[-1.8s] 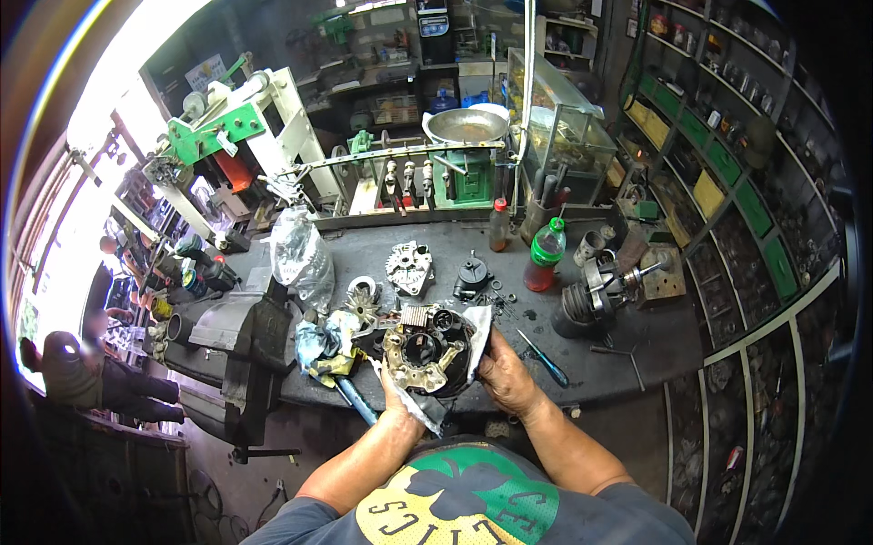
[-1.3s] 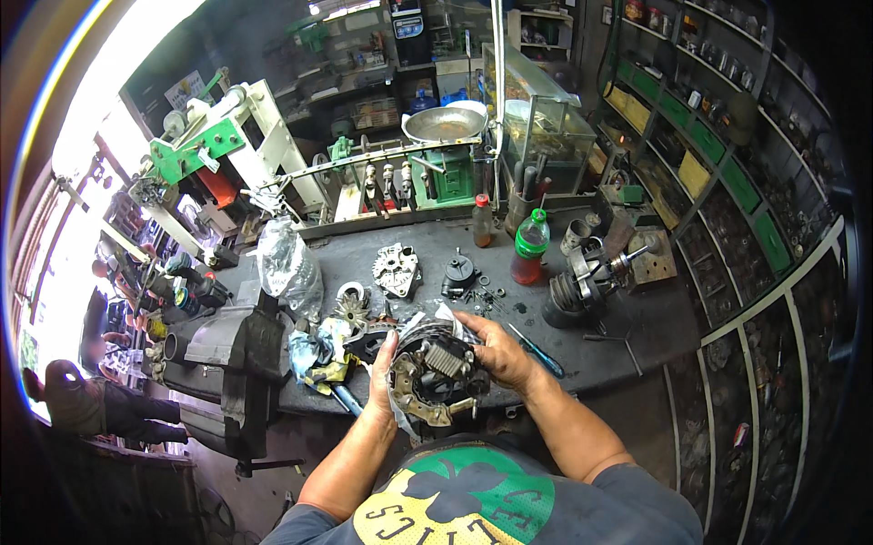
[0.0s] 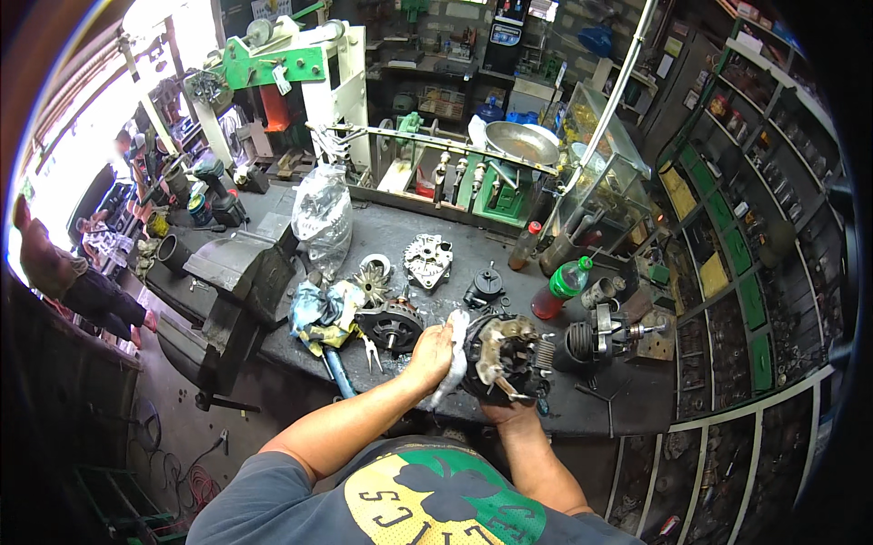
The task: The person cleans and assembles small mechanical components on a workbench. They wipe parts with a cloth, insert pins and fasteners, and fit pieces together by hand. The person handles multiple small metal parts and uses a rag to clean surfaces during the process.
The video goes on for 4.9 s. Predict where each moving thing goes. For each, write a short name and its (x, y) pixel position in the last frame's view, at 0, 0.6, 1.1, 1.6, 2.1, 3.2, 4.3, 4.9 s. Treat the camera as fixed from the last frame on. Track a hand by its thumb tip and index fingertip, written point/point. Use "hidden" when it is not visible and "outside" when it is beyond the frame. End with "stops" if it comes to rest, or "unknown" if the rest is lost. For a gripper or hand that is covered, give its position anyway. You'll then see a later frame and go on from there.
alternator stator with rectifier assembly: (507, 360) (461, 366) (449, 352) (459, 370) (464, 370) (457, 366) (465, 371) (447, 363)
gray cleaning rag: (452, 357) (490, 379) (523, 397) (473, 417) (550, 373) (467, 353) (481, 321) (454, 342)
left hand: (451, 323)/(452, 347) (458, 411)/(452, 352) (438, 378)/(450, 351) (448, 404)/(438, 344) (460, 394)/(455, 348) (460, 380)/(441, 351) (458, 381)/(445, 353) (454, 380)/(444, 365)
right hand: (508, 352)/(493, 330) (502, 363)/(476, 358) (556, 366)/(533, 364) (485, 391)/(480, 382) (575, 367)/(552, 343) (461, 349)/(465, 342) (493, 329)/(490, 321) (453, 377)/(457, 369)

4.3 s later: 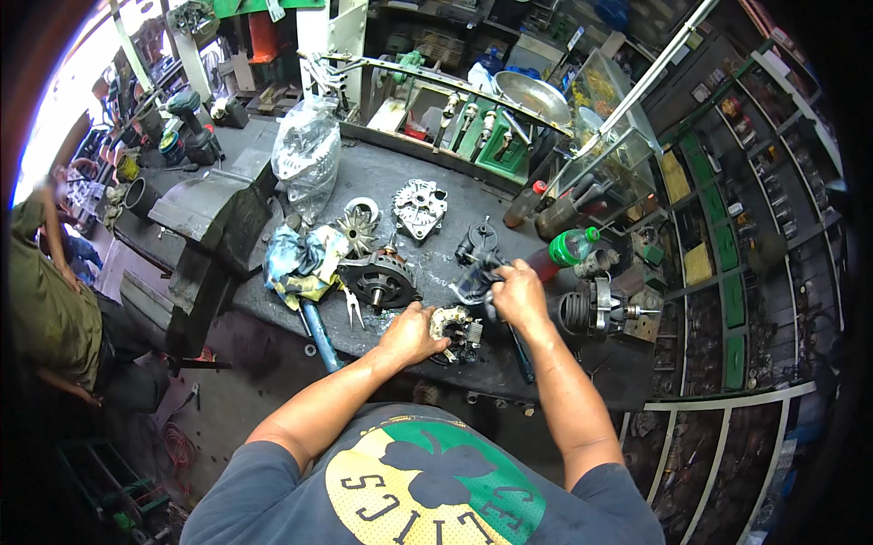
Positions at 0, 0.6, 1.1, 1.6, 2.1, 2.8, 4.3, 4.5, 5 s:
alternator stator with rectifier assembly: (456, 334) (437, 322) (442, 318) (448, 336) (455, 336) (453, 352) (457, 338) stops
gray cleaning rag: (477, 282) (447, 301) (446, 295) (473, 283) (468, 276) (464, 283) (421, 323) (424, 327) (466, 319)
left hand: (447, 343)/(435, 312) (442, 341)/(432, 324) (447, 339)/(437, 312) (447, 346)/(431, 321) (445, 345)/(430, 309) (464, 313)/(457, 267) (416, 374)/(435, 361) (422, 367)/(448, 350) (469, 325)/(479, 309)
right hand: (490, 292)/(488, 282) (443, 339)/(447, 331) (449, 325)/(453, 322) (466, 312)/(465, 293) (477, 281)/(478, 278) (472, 296)/(458, 285) (452, 363)/(466, 317) (453, 362)/(467, 316) (459, 350)/(497, 294)

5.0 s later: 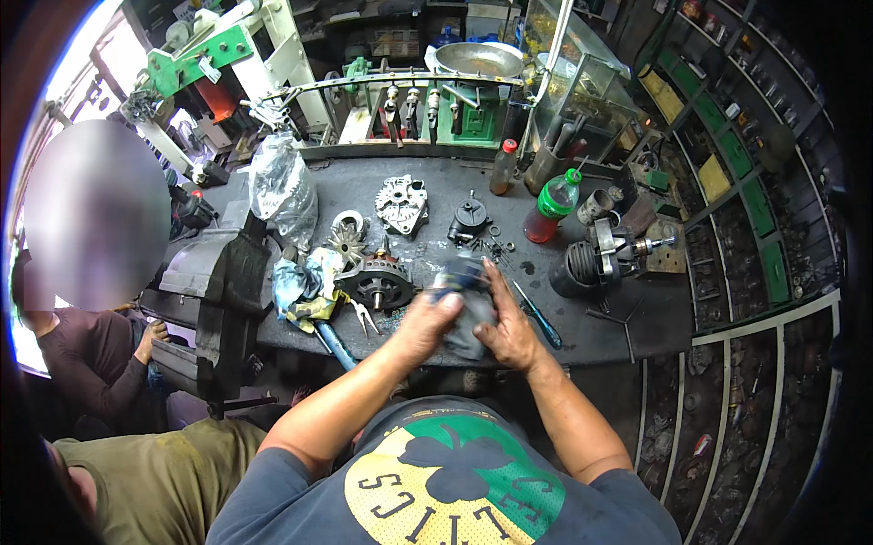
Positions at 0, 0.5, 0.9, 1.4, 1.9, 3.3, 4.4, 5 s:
alternator stator with rectifier assembly: (467, 319) (461, 316) (471, 312) (476, 316) (475, 318) (473, 338) (475, 332) (460, 313)
gray cleaning rag: (461, 300) (481, 336) (492, 338) (492, 348) (492, 358) (463, 328) (485, 301) (408, 304)
left hand: (459, 305)/(474, 286) (458, 353)/(445, 287) (460, 346)/(456, 285) (463, 349)/(459, 286) (460, 353)/(457, 290) (463, 348)/(462, 292) (458, 351)/(454, 290) (407, 311)/(400, 288)
right hand: (463, 331)/(488, 266) (479, 319)/(478, 323) (495, 308)/(490, 314) (502, 316)/(493, 320) (506, 336)/(497, 337) (493, 350)/(477, 332) (491, 305)/(498, 295) (441, 366)/(422, 326)

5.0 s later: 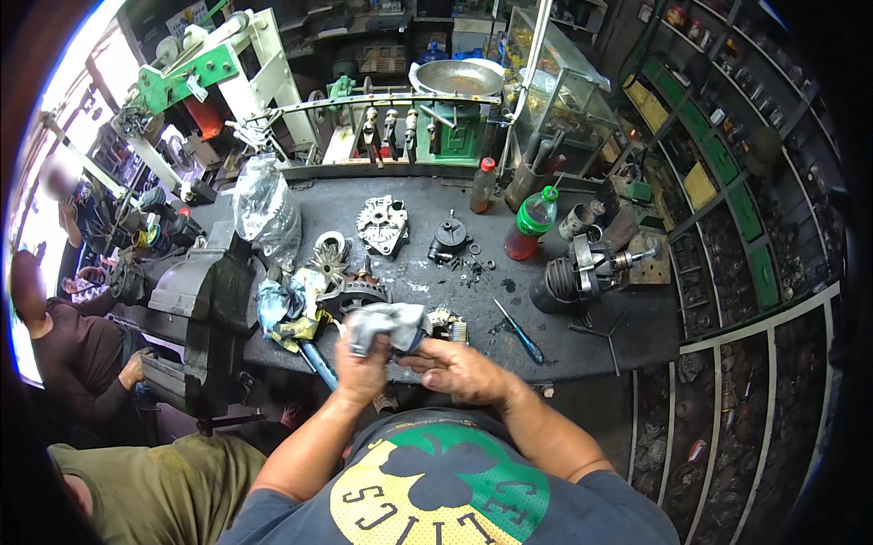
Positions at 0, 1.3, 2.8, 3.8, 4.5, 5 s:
gray cleaning rag: (386, 327) (281, 327) stops
small dark insulating bushing: hidden (489, 274) (445, 352) (440, 362) (481, 352) (453, 360)
left hand: (386, 333)/(379, 310) (324, 376)/(306, 348) (438, 358)/(441, 350) (430, 374)/(429, 359) (413, 366)/(410, 350) (409, 375)/(405, 364)
right hand: (418, 387)/(400, 347) (490, 272)/(490, 274) (450, 357)/(444, 352) (446, 370)/(446, 361) (478, 349)/(477, 345) (457, 360)/(453, 356)

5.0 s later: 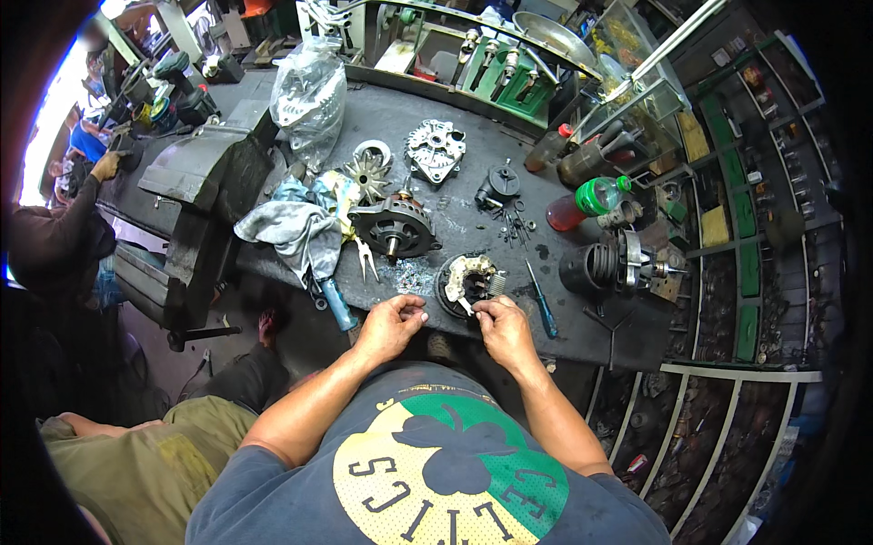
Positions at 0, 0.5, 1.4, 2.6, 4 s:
alternator stator with rectifier assembly: (468, 285) (468, 285) (472, 285) (473, 283) (486, 286)
silver alternator end housing: (435, 150) (435, 150) (435, 150) (435, 150) (469, 177)
left hand: (424, 317)/(420, 304) (423, 316)/(418, 304) (453, 299)/(448, 294) (454, 300)/(452, 296) (446, 222)/(464, 129)
right hand: (481, 314)/(477, 308) (482, 321)/(481, 307) (475, 323)/(479, 305) (476, 323)/(480, 304) (543, 346)/(557, 326)

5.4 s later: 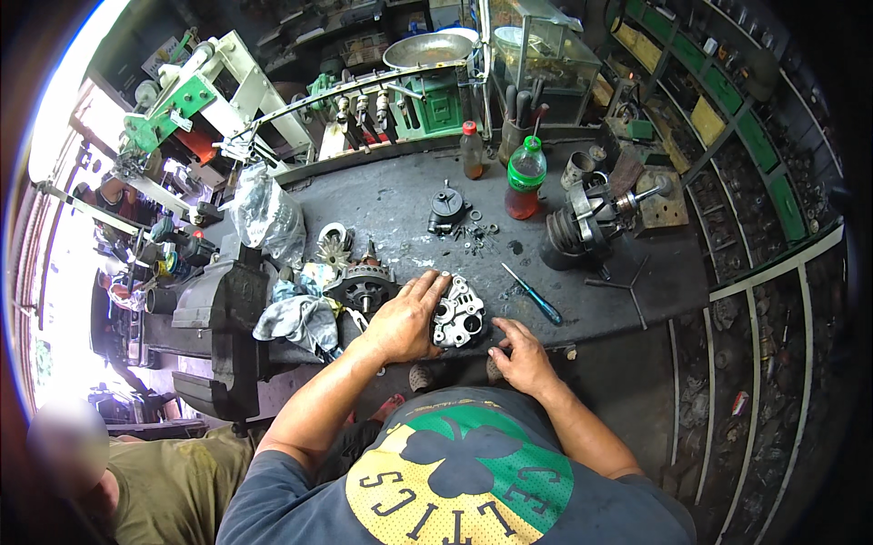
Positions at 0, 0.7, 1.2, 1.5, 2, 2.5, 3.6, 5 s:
right hand: (492, 352)/(495, 319) (477, 345)/(482, 316) (477, 312)/(486, 287) (478, 312)/(481, 286) (485, 288)/(485, 280) (484, 281)/(481, 281) (457, 334)/(456, 329) (469, 249)/(467, 278)

